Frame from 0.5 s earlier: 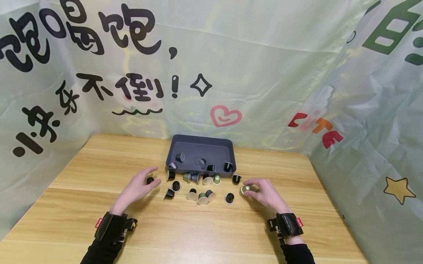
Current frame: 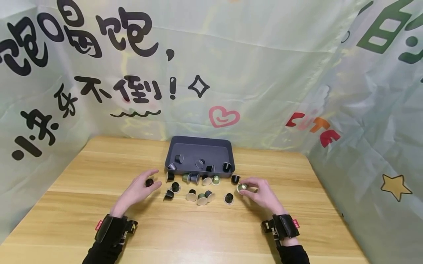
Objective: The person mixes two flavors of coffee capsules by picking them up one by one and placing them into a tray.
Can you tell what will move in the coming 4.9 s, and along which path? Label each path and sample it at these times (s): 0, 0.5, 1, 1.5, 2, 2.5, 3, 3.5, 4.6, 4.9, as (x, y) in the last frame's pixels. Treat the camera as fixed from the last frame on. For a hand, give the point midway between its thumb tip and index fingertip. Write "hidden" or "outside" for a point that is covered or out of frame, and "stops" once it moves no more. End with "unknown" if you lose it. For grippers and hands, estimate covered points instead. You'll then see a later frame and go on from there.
green coffee capsule: (241, 188) (237, 185) (235, 181) (234, 177) (230, 173) (227, 167) (225, 161) (221, 155) (215, 160) (215, 160)
right hand: (243, 189) (239, 186) (236, 182) (235, 178) (231, 173) (228, 166) (225, 161) (221, 156) (230, 162) (232, 168)

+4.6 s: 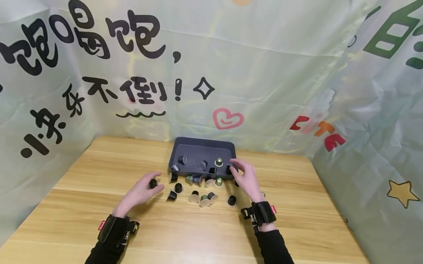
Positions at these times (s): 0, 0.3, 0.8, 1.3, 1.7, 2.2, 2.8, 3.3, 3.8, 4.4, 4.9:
right hand: (234, 164) (235, 170) (238, 171) (238, 171) (238, 171) (237, 171) (235, 173) stops

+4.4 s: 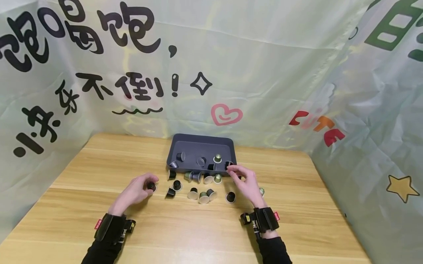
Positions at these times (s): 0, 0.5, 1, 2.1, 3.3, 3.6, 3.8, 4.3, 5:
black coffee capsule: (151, 186) (151, 188) (152, 186) (151, 181) (157, 174) (166, 169) (169, 167) (177, 159) (193, 155)
left hand: (158, 189) (157, 190) (157, 187) (158, 181) (163, 173) (172, 169) (176, 168) (184, 161) (174, 159)

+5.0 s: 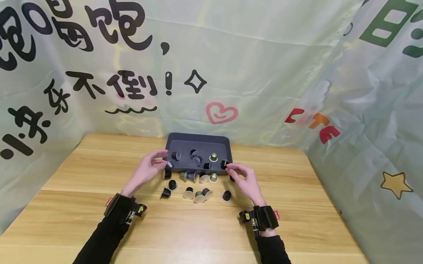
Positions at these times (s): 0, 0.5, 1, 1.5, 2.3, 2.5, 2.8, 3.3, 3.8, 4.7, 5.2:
green coffee capsule: (256, 191) (256, 191) (256, 191) (254, 191) (248, 191) (248, 191) (247, 191) (246, 191) (246, 188) (247, 181) (244, 178)
left hand: (169, 158) (158, 166) (160, 167) (161, 169) (163, 170) (164, 170) (164, 171) stops
right hand: (231, 169) (245, 167) (258, 178) (254, 190) (251, 194) (250, 195) (250, 194) (249, 193) (250, 189) (250, 182) (246, 178)

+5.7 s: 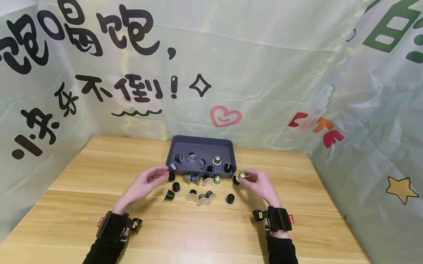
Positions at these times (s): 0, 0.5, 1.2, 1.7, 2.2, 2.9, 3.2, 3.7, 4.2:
green coffee capsule: (242, 177) (235, 173) (227, 165) (221, 160) (218, 158) (215, 158) (216, 158) (215, 159) (219, 156)
right hand: (243, 178) (236, 173) (228, 165) (222, 161) (219, 158) (216, 159) (217, 159) (217, 159) (219, 157)

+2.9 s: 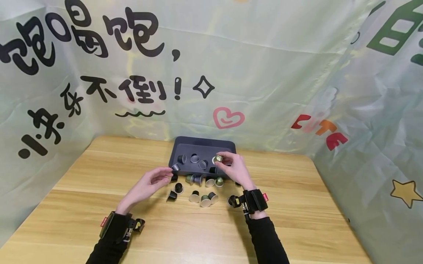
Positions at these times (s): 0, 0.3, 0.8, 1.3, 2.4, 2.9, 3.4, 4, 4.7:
black coffee capsule: (232, 200) (232, 200) (232, 200) (232, 200) (231, 200) (240, 209) stops
left hand: (172, 177) (173, 178) (174, 179) (173, 178) (173, 178) (174, 179) (178, 184) (177, 196) (175, 199)
right hand: (219, 160) (219, 160) (220, 160) (222, 158) (219, 156) (231, 162) (240, 167) stops

